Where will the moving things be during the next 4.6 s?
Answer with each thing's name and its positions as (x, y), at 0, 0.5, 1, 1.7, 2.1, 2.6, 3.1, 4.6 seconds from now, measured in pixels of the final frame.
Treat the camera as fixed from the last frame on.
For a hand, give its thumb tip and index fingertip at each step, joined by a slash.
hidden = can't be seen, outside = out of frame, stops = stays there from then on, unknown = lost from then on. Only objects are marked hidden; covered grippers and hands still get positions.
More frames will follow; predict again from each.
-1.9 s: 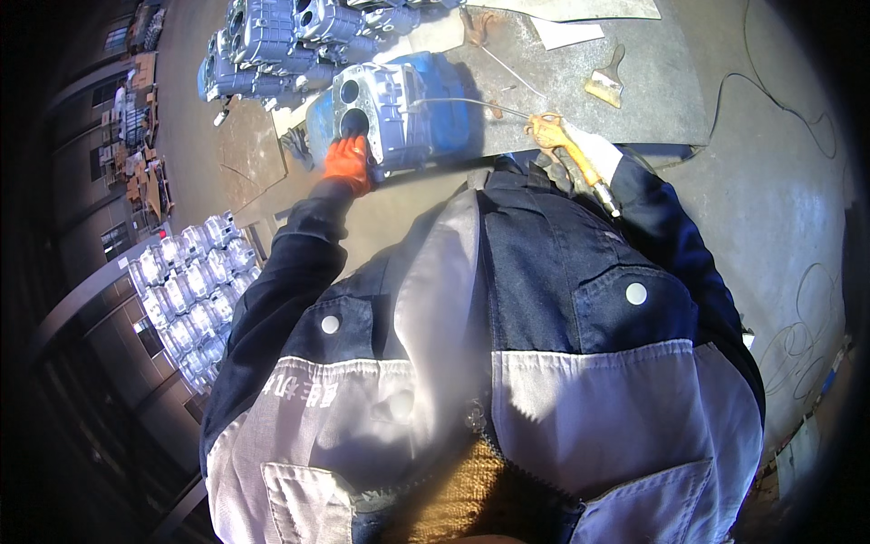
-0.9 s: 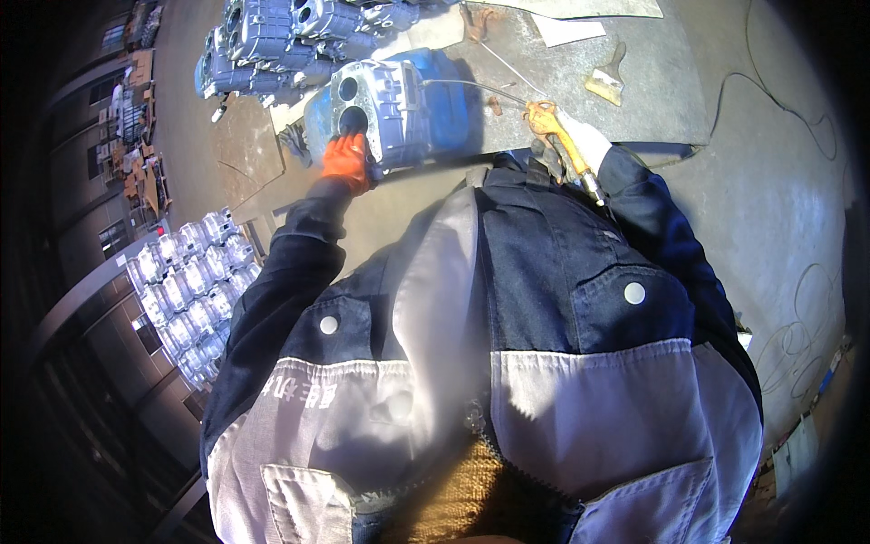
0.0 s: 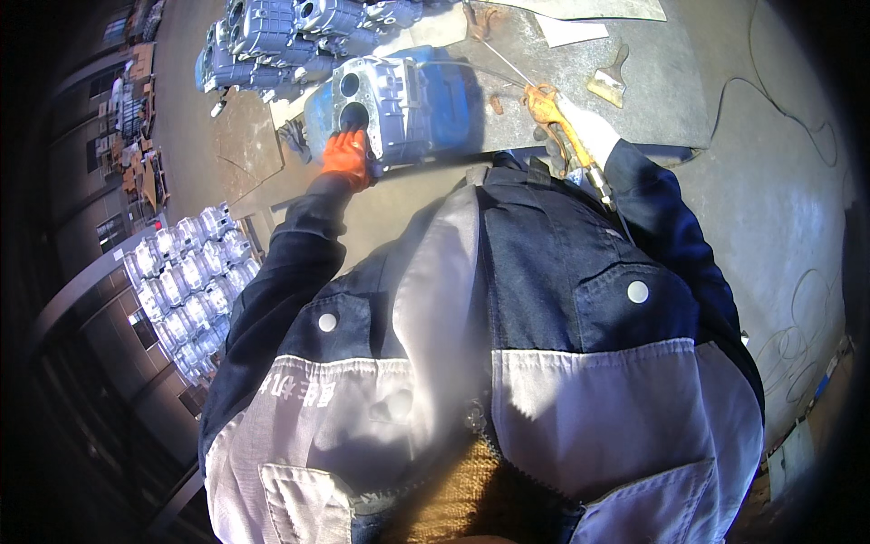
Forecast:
orange air blow gun: (546, 107) (546, 127) (542, 98) (577, 99) (507, 52) (522, 61) (435, 64) (531, 118)
cast aluminium gearbox housing: (382, 109) (382, 109) (377, 106) (361, 106) (369, 103) (353, 111) (348, 103) (335, 107)
left hand: (366, 165)/(358, 131) (365, 164)/(358, 130) (376, 148)/(361, 135) (382, 116)/(363, 101) (372, 125)/(369, 108) (342, 95)/(335, 80) (408, 122)/(407, 114) (356, 129)/(367, 116)
right hand: (554, 96)/(534, 114) (553, 113)/(544, 141) (552, 93)/(535, 110) (595, 92)/(568, 111) (523, 36)/(499, 43) (534, 80)/(510, 76) (456, 79)/(459, 86) (540, 108)/(520, 111)

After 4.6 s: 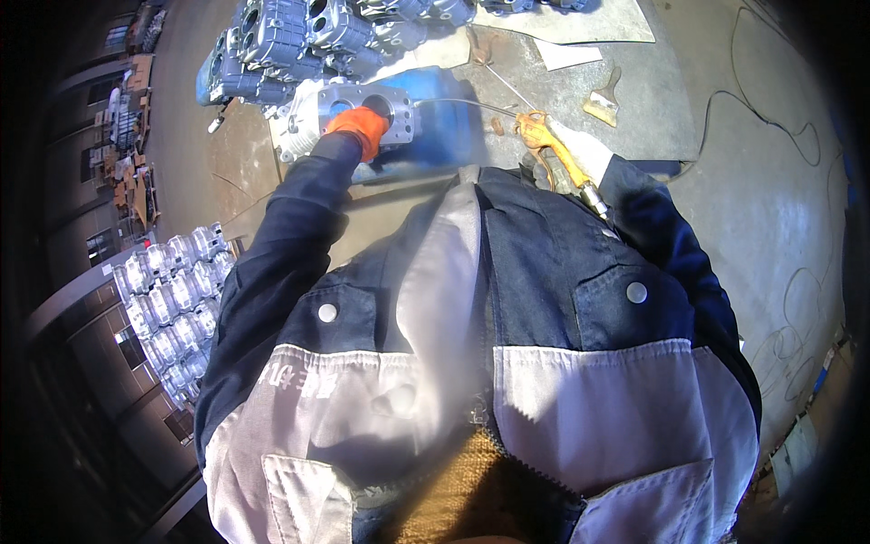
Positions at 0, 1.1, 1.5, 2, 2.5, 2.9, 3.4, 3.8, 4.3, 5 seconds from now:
orange air blow gun: (540, 133) (540, 129) (537, 126) (541, 133) (542, 137) (538, 138) (541, 147) (540, 146) (592, 123) (493, 126)
cast aluminium gearbox housing: (347, 120) (347, 120) (346, 119) (347, 120) (346, 121) (347, 120) (347, 121) (345, 118) (373, 131) (362, 132)
left hand: (367, 143)/(378, 131) (367, 141)/(378, 133) (368, 142)/(379, 132) (369, 141)/(380, 131) (370, 141)/(380, 131) (371, 140)/(379, 131) (369, 141)/(380, 130) (370, 138)/(380, 127) (337, 130)/(343, 123) (372, 152)/(349, 141)
right hand: (549, 123)/(528, 128) (552, 115)/(532, 128) (548, 116)/(529, 122) (555, 128)/(541, 130) (553, 125)/(537, 140) (552, 124)/(535, 139) (554, 136)/(538, 153) (558, 131)/(537, 140) (606, 119)/(583, 125) (496, 126)/(518, 151)

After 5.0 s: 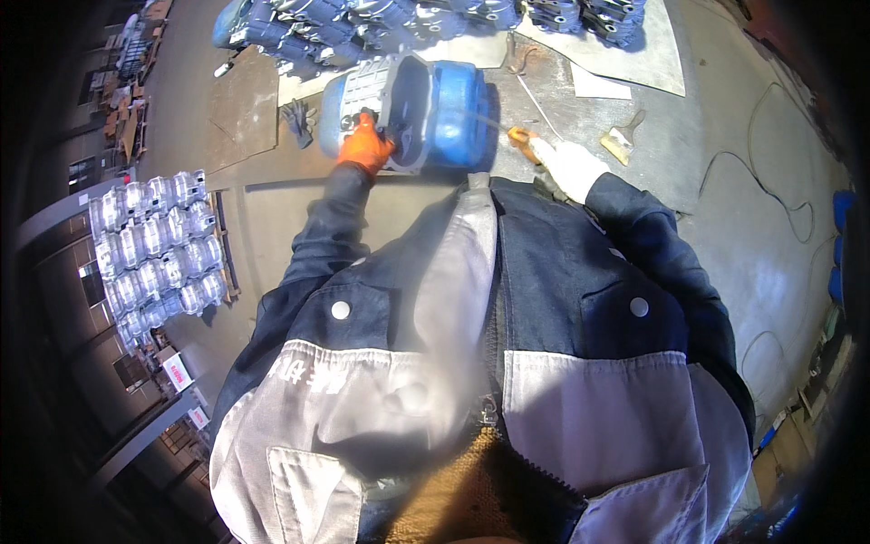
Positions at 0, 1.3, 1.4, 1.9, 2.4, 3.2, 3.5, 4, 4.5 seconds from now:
orange air blow gun: (525, 141) (539, 150) (541, 156) (549, 134) (471, 110) (495, 79) (425, 90) (429, 85) (438, 83)
cast aluminium gearbox housing: (383, 112) (386, 114) (387, 113) (389, 114) (374, 116) (341, 120) (351, 123) (354, 126) (337, 141)
left hand: (389, 134)/(367, 118) (347, 137)/(354, 125) (349, 137)/(357, 125) (380, 127)/(364, 116) (345, 135)/(330, 118) (347, 123)/(340, 114) (334, 139)/(330, 128) (332, 141)/(324, 132) (307, 163)/(302, 156)
right hand: (530, 144)/(541, 172) (550, 143)/(536, 160) (551, 145)/(537, 163) (556, 133)/(552, 154) (484, 120)/(497, 136) (501, 68)/(502, 88) (422, 73)/(440, 104) (413, 87)/(430, 86) (439, 76)/(457, 104)

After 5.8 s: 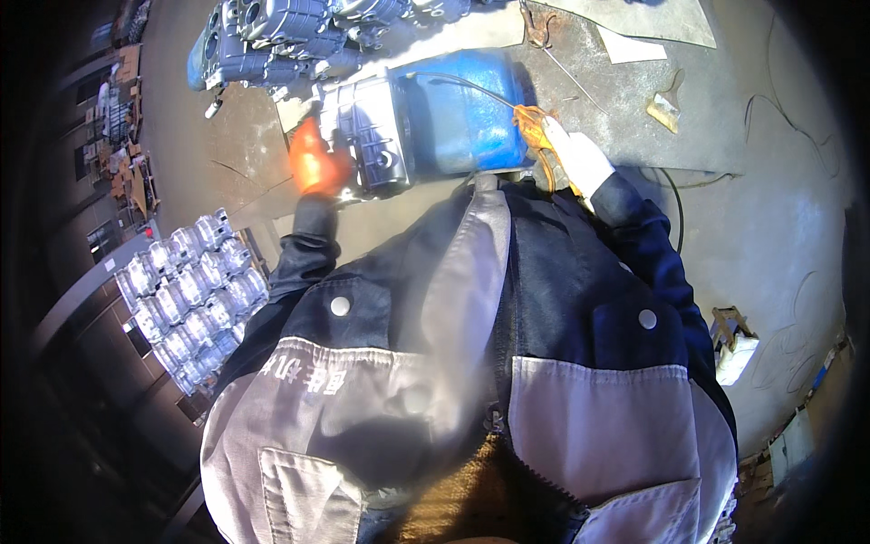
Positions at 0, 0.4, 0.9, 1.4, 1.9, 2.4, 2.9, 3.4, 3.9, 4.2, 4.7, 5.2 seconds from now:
orange air blow gun: (533, 128) (612, 186) (646, 190) (572, 160) (508, 290) (506, 337) (525, 341) (546, 322) (603, 255) (659, 207) (699, 198) (694, 244)
cast aluminium gearbox housing: (362, 136) (358, 127) (339, 168) (472, 313) (651, 363) (640, 367) (553, 392) (552, 387) hidden hidden hidden hidden
left hand: (342, 140)/(330, 121) (437, 140)/(432, 143) (349, 173)/(341, 167) (481, 321)/(476, 319) (635, 344)/(634, 344) (629, 364)/(631, 361) (557, 386)/(557, 388) (553, 382)/(554, 382) (495, 330)/(488, 318) (453, 271)/(429, 250) (313, 7)/(278, 14) outside
right hand: (549, 130)/(550, 157) (620, 172)/(599, 177) (655, 176)/(633, 183) (571, 157)/(569, 150) (492, 301)/(500, 288) (484, 346)/(497, 325) (500, 351)/(513, 328) (547, 336)/(549, 310) (619, 272)/(601, 269) (675, 232)/(648, 218) (703, 223)/(680, 200) (685, 264)/(673, 243)

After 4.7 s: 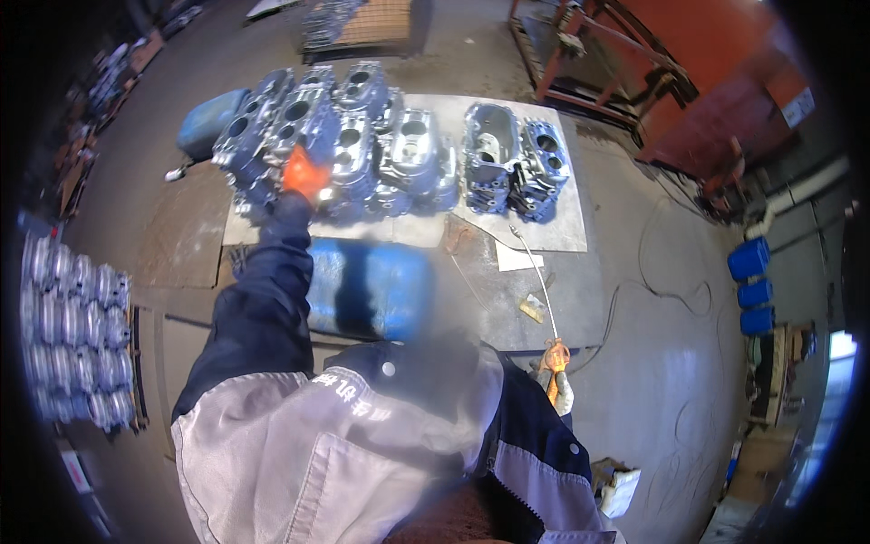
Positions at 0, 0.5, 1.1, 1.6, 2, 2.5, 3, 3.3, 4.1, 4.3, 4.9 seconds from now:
orange air blow gun: (556, 359) (553, 387) (548, 301) (429, 273) (454, 303) (539, 334) (532, 342) (520, 335) (523, 343) (527, 346) (523, 356)
cast aluminium gearbox housing: (303, 125) (311, 128) (370, 237) (367, 284) (369, 290) (376, 293) (365, 284) (361, 281) (359, 282) (359, 282) (366, 286)
left hand: (327, 161)/(303, 147) (324, 125)/(303, 114) (344, 246)/(353, 232) (371, 306)/(369, 286) (380, 368)/(369, 353) (366, 323)/(354, 305) (364, 296)/(354, 277) (360, 296)/(349, 276) (361, 296)/(348, 277) (366, 287)/(350, 281) (350, 316)/(350, 288)
right hand: (560, 374)/(541, 363) (547, 402)/(536, 391) (560, 310)/(536, 304) (437, 278)/(444, 290) (466, 318)/(467, 327) (549, 347)/(534, 356) (545, 342)/(524, 346) (536, 329)/(512, 330) (535, 338)/(514, 339) (539, 342)/(517, 351) (533, 347)/(514, 358)

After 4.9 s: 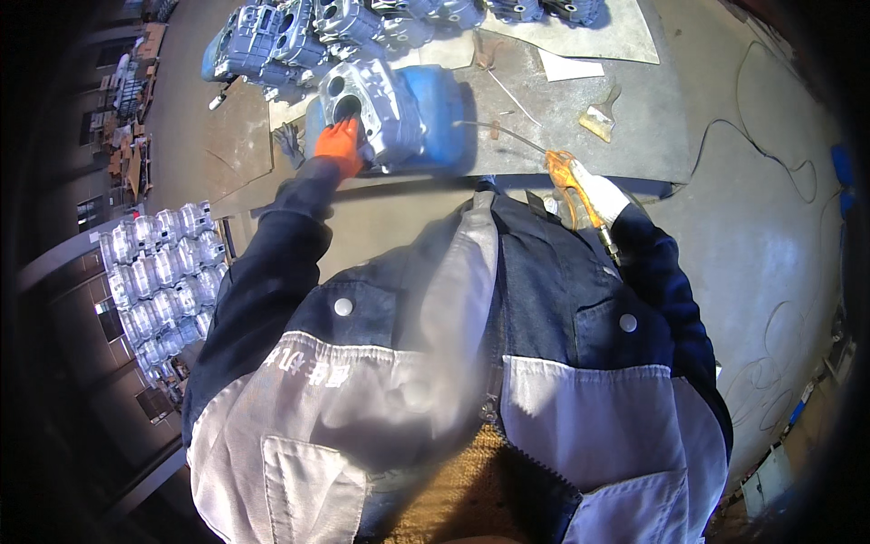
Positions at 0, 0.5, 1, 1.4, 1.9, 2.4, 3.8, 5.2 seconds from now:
orange air blow gun: (563, 171) (545, 140) (535, 129) (543, 130) (537, 128) (544, 132) (537, 150) (553, 163)
left hand: (359, 149)/(355, 122) (359, 167)/(358, 129) (356, 165)/(357, 136) (355, 167)/(357, 135) (355, 169)/(358, 136) (356, 168)/(359, 132) (355, 167)/(357, 135) (359, 174)/(357, 132)
right hand: (573, 159)/(553, 175) (559, 128)/(538, 131) (547, 124)/(533, 128) (557, 123)/(539, 123) (550, 123)/(533, 124) (555, 124)/(539, 125) (547, 142)/(528, 142) (559, 152)/(538, 157)

